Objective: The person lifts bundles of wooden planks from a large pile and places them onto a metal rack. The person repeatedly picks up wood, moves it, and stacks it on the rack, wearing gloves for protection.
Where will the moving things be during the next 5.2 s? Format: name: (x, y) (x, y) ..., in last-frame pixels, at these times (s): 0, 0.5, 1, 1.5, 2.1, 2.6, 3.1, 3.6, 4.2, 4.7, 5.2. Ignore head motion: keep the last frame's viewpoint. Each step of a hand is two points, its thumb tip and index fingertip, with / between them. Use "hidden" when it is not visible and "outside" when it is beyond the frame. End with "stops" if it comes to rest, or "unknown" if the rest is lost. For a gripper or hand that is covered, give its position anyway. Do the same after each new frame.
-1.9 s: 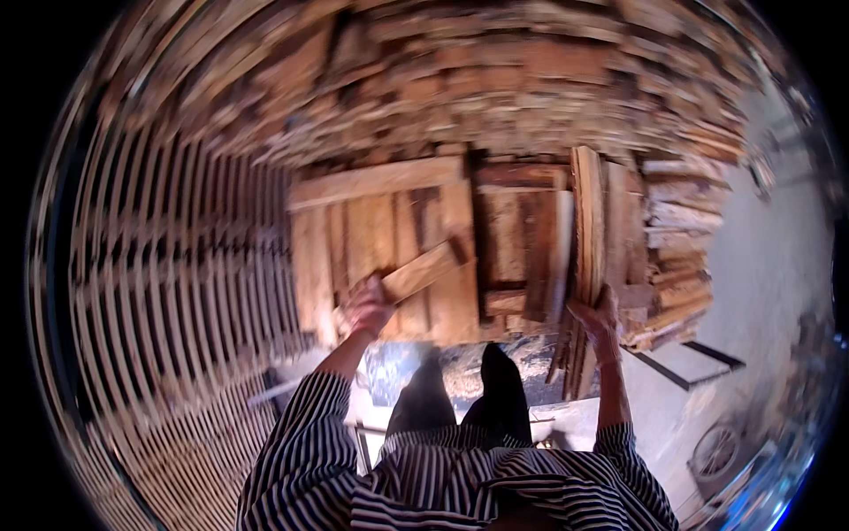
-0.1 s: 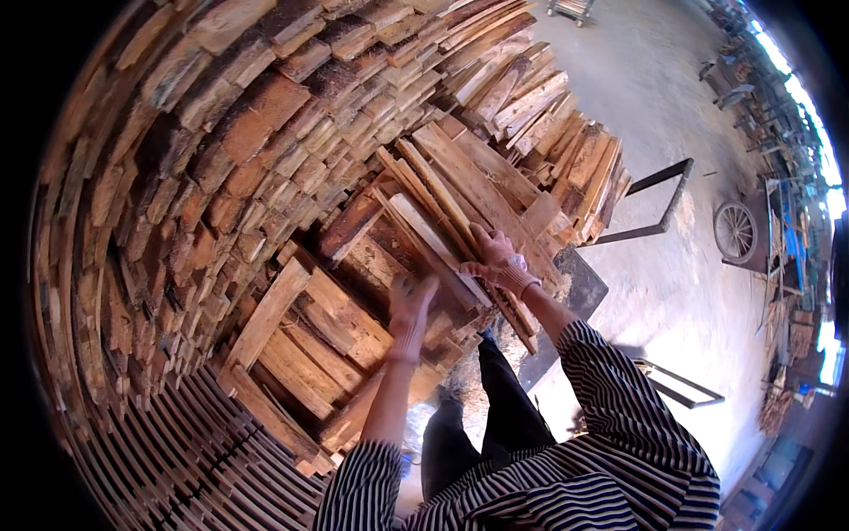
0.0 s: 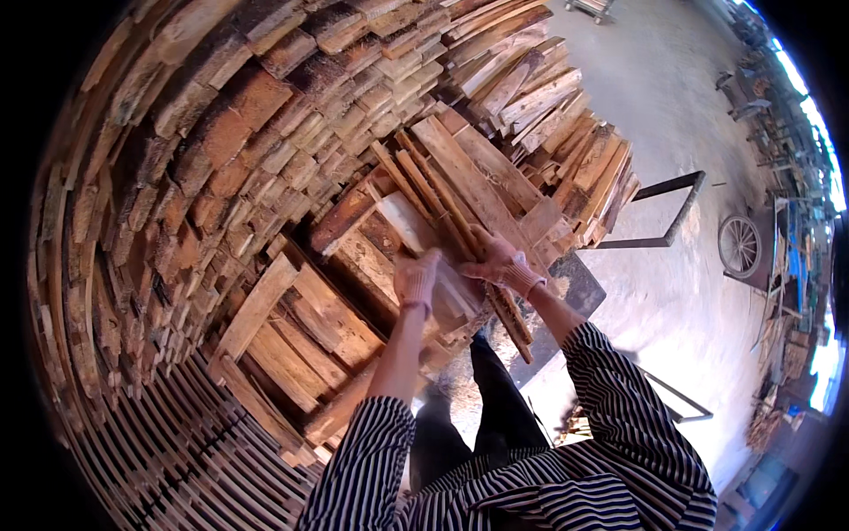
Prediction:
bunch of short pale planks: (422, 250) (381, 313) (338, 357) (328, 364) (337, 366) (335, 363) (326, 343) (339, 342) (332, 334) (346, 327) (349, 323)
long yellowish plank: (462, 236) (480, 185) (476, 207) (355, 288) (362, 295) (362, 295) (362, 295) (362, 295) hidden hidden hidden
short reddish plank: (422, 260) (422, 260) (422, 260) (422, 260) (422, 260) (393, 294) (348, 325) (350, 369) (349, 364) stops
long wide speckled plank: hidden hidden hidden (496, 255) (496, 255) (496, 255) (496, 255) (489, 246) (369, 299) stops
narrow wooden strip: (414, 196) (414, 196) (414, 196) (414, 196) (414, 196) (414, 196) (414, 196) (414, 196) (414, 196) (446, 174) hidden
long tan plank: hidden hidden hidden (510, 229) (510, 229) (510, 229) (510, 229) (510, 229) (510, 229) (510, 229) (481, 188)
left hand: (431, 256)/(407, 254) (363, 314)/(382, 303) (334, 350)/(338, 338) (332, 349)/(344, 338) (323, 349)/(334, 339) (326, 349)/(337, 337) (326, 348)/(349, 329) (327, 354)/(344, 338) stops
right hand: (461, 267)/(469, 227) (504, 232)/(510, 200) (488, 258)/(501, 223) (384, 308)/(380, 293) (392, 284)/(392, 260) (397, 331)/(399, 293) (372, 366)/(367, 330) (472, 262)/(487, 231) (378, 273)/(378, 243) (454, 215)/(457, 186) (465, 209)/(476, 162)

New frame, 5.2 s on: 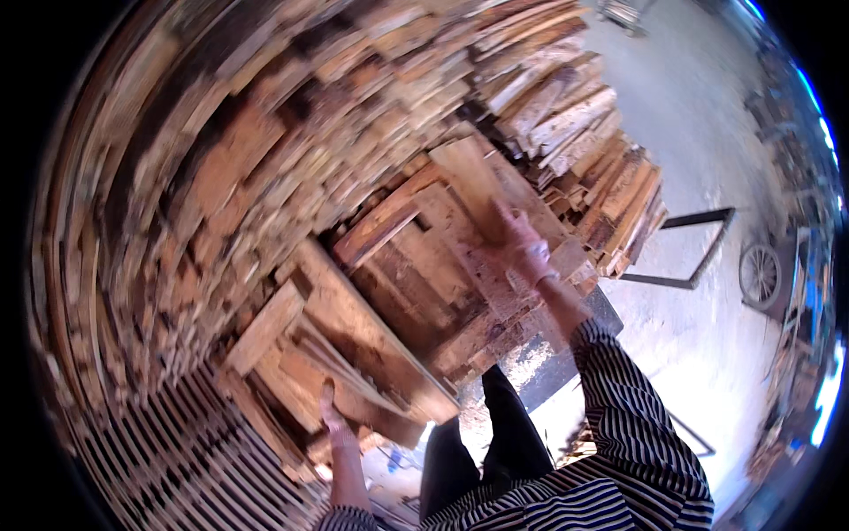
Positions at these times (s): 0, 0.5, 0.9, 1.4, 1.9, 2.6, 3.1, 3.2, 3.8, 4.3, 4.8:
bunch of short pale planks: (348, 369) (335, 373) (326, 390) (299, 404) (303, 401) hidden hidden hidden hidden hidden (293, 388)
short reddish plank: (352, 396) (338, 404) (323, 425) (295, 435) (292, 423) hidden hidden hidden hidden hidden hidden
long tan plank: (497, 223) (409, 304) (375, 323) (401, 335) stops
long pale-edged plank: hidden hidden hidden hidden hidden hidden (661, 183) (656, 186) (672, 185) (693, 179) (705, 162)
dark bark-faced plank: hidden hidden hidden hidden hidden (630, 185) (630, 184) (622, 184) (639, 187) (644, 207) (596, 180)
long brown wooden planks: hidden hidden hidden hidden hidden (616, 217) (597, 219) (599, 217) (622, 220) (640, 250) (621, 220)
left hand: (321, 385)/(341, 371) (328, 383)/(348, 369) (329, 380)/(341, 364) (278, 396)/(296, 380) (297, 374)/(266, 370) (600, 212)/(584, 220) (583, 215)/(572, 222) (590, 218)/(585, 225) (621, 229)/(612, 237) (656, 257)/(627, 257) (623, 238)/(602, 236)
right hand: (479, 247)/(494, 195) (395, 315)/(395, 266) (367, 310)/(366, 270) (485, 410)/(505, 377) (559, 460)/(568, 453) (631, 285)/(633, 281) (606, 202)/(627, 215) (607, 198)/(625, 215) (634, 210)/(626, 210) (650, 241)/(631, 244) (650, 268)/(627, 214)

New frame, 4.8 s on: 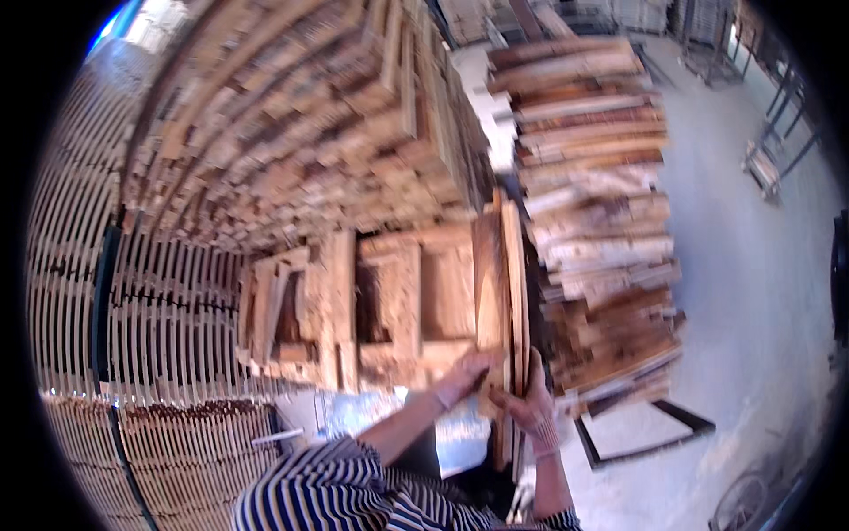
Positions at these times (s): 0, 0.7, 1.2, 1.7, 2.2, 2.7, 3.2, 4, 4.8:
short reddish plank: hidden (255, 300) (255, 300) (255, 300) (255, 300) (255, 300) (255, 300) (255, 300) (297, 297)
short speckled plank: (409, 299) (409, 299) (409, 299) (358, 308) (323, 299) (273, 284) stops
long pale-edged plank: (517, 319) (327, 307) (352, 244) stops
dark bark-faced plank: (490, 292) (336, 325) (329, 325) (335, 319) (365, 310) (369, 288) (404, 283) (394, 282) (394, 282)
long brown wooden planks: (503, 339) (329, 344) (320, 342) (324, 337) (327, 324) (326, 321) (376, 318) (409, 299) (407, 295)
left hand: (504, 356)/(507, 347) (318, 338)/(343, 332) (311, 337)/(337, 333) (314, 337)/(337, 331) (318, 332)/(342, 328) (341, 317)/(356, 313) (365, 307)/(373, 304) (362, 312)/(333, 285) (304, 310)/(318, 308)
right hand: (495, 391)/(534, 344) (358, 352)/(380, 328) (398, 305)/(405, 283) (371, 334)/(386, 311) (357, 340)/(383, 316) (340, 321)/(368, 292) (389, 307)/(405, 279) (420, 307)/(432, 284) (304, 318)/(327, 299)

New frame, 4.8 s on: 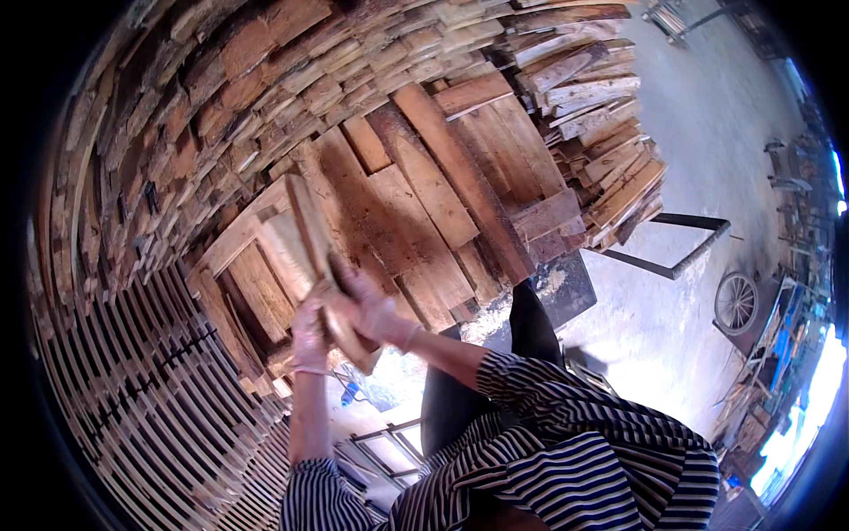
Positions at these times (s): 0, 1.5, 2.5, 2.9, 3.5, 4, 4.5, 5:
bunch of short pale planks: (302, 279) (356, 235) hidden hidden (355, 226) (355, 226) (355, 226) hidden
short reddish plank: (322, 265) (382, 234) hidden hidden hidden (421, 210) hidden hidden
long orange-brown plank: hidden (650, 178) (644, 197) (646, 194) (655, 207) (597, 203) (495, 157) (495, 167)
bundle of wooden planks: hidden (642, 163) (635, 179) (651, 171) (686, 180) (614, 178) (473, 231) (375, 232)
left hand: (321, 286)/(329, 274) (364, 226)/(315, 232) (596, 215)/(583, 206) (609, 216)/(608, 208) (643, 184)/(644, 191) (577, 187)/(573, 191) (417, 256)/(419, 252) (367, 236)/(328, 238)
right hand: (334, 296)/(341, 250) (577, 251)/(597, 240) (637, 210)/(633, 211) (639, 208)/(632, 206) (659, 239)/(640, 234) (607, 242)/(604, 207) (492, 171)/(485, 151) (380, 250)/(384, 238)

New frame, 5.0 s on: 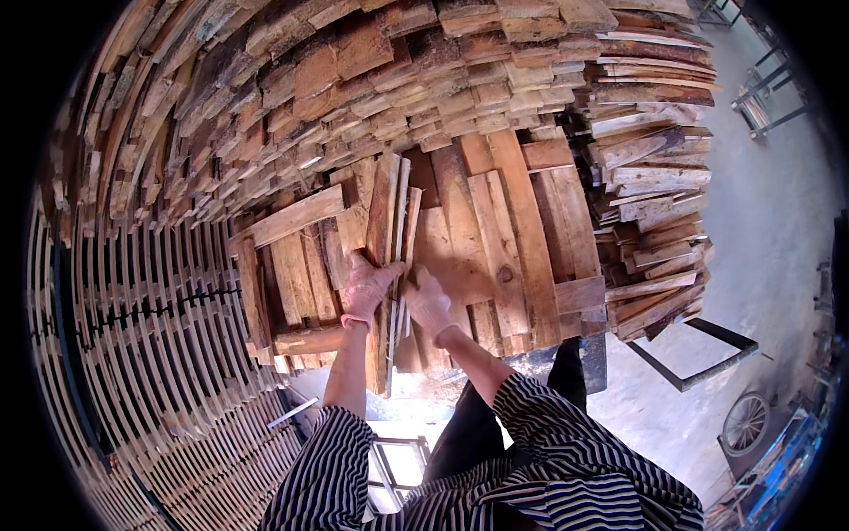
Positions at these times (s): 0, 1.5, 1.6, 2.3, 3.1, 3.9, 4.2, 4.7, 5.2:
bundle of wooden planks: (390, 272) (531, 268) (536, 266) (480, 286) (601, 237) (579, 219) (571, 228) stops
long pale plank: (650, 287) (650, 287) (650, 287) (650, 287) (650, 287) (650, 287) (648, 278) (629, 292) (601, 214)
left hand: (389, 269)/(355, 259) (521, 264)/(531, 277) (519, 262)/(531, 276) (451, 254)/(478, 264) (539, 195)/(516, 156) (537, 228)/(525, 194) (538, 231)/(526, 196) (539, 233)/(527, 200) (548, 227)/(537, 194)
right hand: (396, 286)/(404, 276) (521, 292)/(544, 246) (528, 285)/(552, 242) (535, 222)/(545, 187) (596, 258)/(606, 236) (561, 237)/(562, 209) (600, 269)/(609, 280) (614, 293)/(614, 297) (599, 297)/(616, 266)

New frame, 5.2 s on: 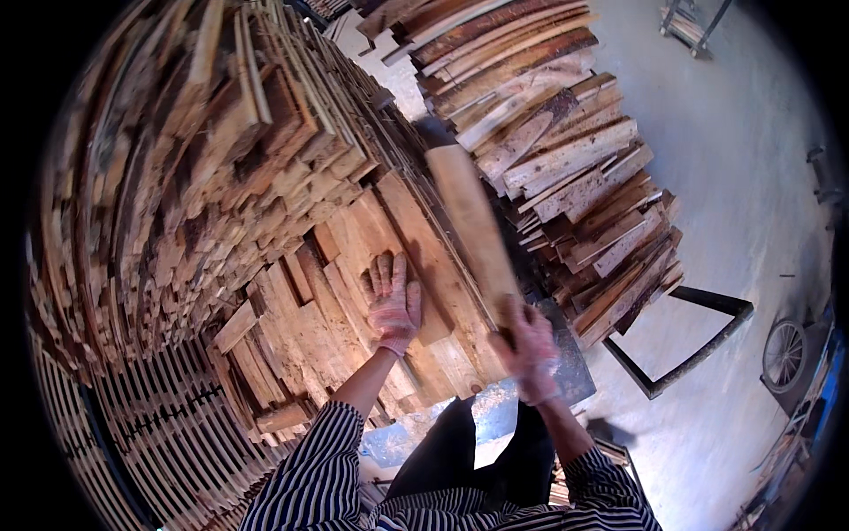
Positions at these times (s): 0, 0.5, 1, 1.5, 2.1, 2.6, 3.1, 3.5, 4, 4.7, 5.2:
long pale plank: (480, 246) (452, 275) (450, 278) hidden hidden hidden hidden hidden hidden hidden hidden
bunch of long brown planks: hidden hidden (627, 287) (623, 287) (637, 296) (617, 292) (590, 303) (550, 341) (289, 402) (251, 453) (284, 447)
bark-backed plank: hidden hidden (640, 294) (640, 294) (640, 294) (651, 286) (651, 276) (590, 312) (341, 347) (315, 357) (336, 253)
left hand: (415, 284)/(395, 255) (413, 284)/(390, 253) (406, 284)/(381, 259) (578, 317)/(564, 317) (600, 292)/(590, 304) (599, 319)/(592, 310) (579, 326)/(572, 324) (567, 371)/(576, 364) (329, 418)/(361, 389) (265, 442)/(291, 405) (303, 440)/(317, 417)
right hand: (495, 339)/(509, 300) (444, 285)/(465, 239) (490, 258)/(529, 242) (586, 320)/(610, 337) (586, 329)/(589, 329) (619, 313)/(639, 327) (627, 316)/(628, 309) (548, 452)/(584, 405) (429, 483)/(429, 414) (327, 402)/(316, 351) (338, 254)/(316, 242)

